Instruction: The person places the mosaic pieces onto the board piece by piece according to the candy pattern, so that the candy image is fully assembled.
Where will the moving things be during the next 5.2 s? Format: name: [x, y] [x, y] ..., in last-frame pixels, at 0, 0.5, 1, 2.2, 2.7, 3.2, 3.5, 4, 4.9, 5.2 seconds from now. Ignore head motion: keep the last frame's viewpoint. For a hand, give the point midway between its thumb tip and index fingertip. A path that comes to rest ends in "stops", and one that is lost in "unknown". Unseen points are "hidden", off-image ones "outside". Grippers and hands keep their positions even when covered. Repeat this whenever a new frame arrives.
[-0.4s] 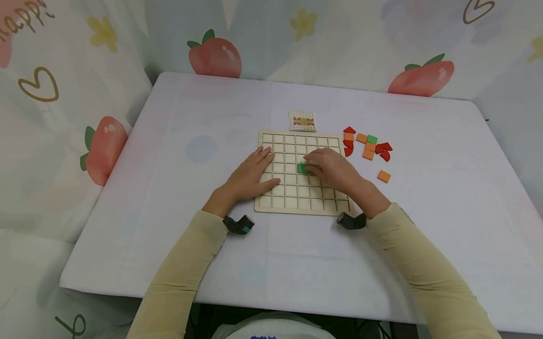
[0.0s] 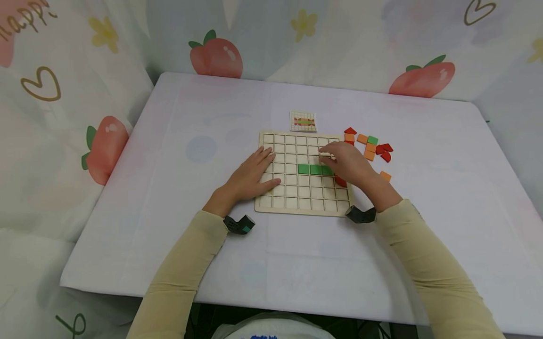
right hand: [328, 157] [340, 152] [351, 148] [369, 143] [375, 141] stops

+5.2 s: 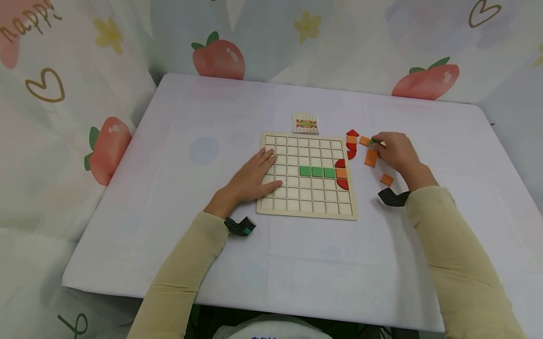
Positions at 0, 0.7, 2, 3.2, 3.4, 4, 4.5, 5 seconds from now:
green square tile: [376, 141] [362, 144] [334, 153] [312, 162] [307, 164] [296, 168] stops
right hand: [381, 144] [368, 147] [340, 157] [319, 165] [315, 167] [306, 170] [301, 172] [301, 173]

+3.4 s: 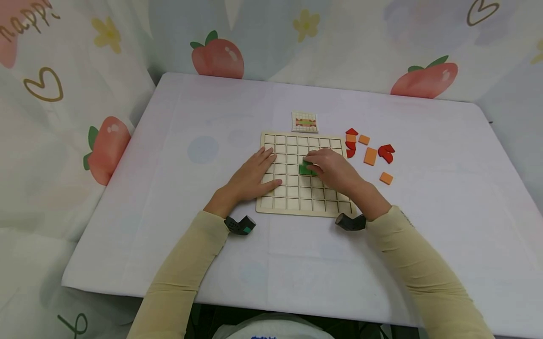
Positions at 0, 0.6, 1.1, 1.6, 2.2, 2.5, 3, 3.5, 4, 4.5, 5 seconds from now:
green square tile: [306, 163] [296, 167] stops
right hand: [315, 165] [305, 169] [301, 171] [300, 172] [300, 173] [300, 173] [301, 171] [319, 162] [331, 159] [348, 157] [372, 156]

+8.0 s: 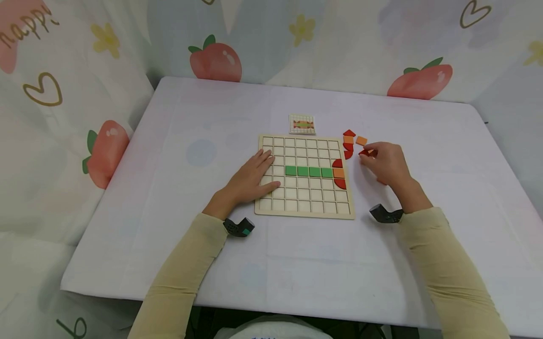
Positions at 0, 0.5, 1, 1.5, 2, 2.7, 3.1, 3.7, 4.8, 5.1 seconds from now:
red quarter-circle tile: [365, 153] [348, 153] [337, 155] [330, 157] [328, 159] [328, 160] [326, 160] stops
right hand: [369, 153] [353, 154] [343, 156] [336, 158] [333, 160] stops

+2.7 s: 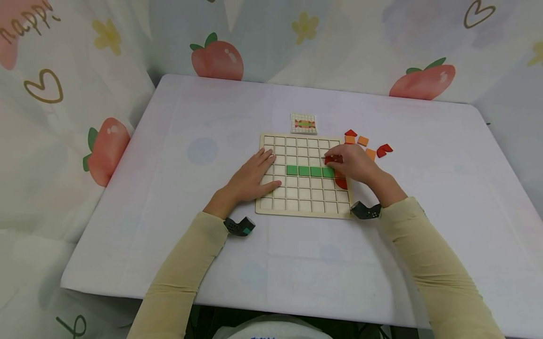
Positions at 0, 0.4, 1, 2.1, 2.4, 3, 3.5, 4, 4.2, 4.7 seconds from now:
right hand: [334, 162] [333, 162] [331, 163] [332, 163] [333, 163] [337, 161] [347, 157] [359, 152] [366, 148] [382, 143]

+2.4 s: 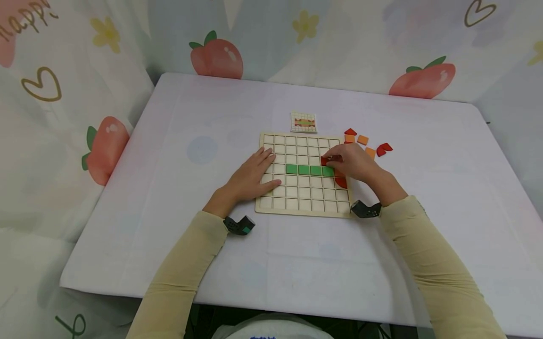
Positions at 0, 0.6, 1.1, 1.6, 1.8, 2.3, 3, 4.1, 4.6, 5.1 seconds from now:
red quarter-circle tile: [380, 151] [380, 151] hidden hidden hidden hidden [380, 152] [381, 151] [384, 152] [369, 153]
right hand: [333, 162] [337, 160] [347, 156] [359, 151] [366, 147] [382, 142] [387, 150] [388, 154] [391, 155] [374, 156]

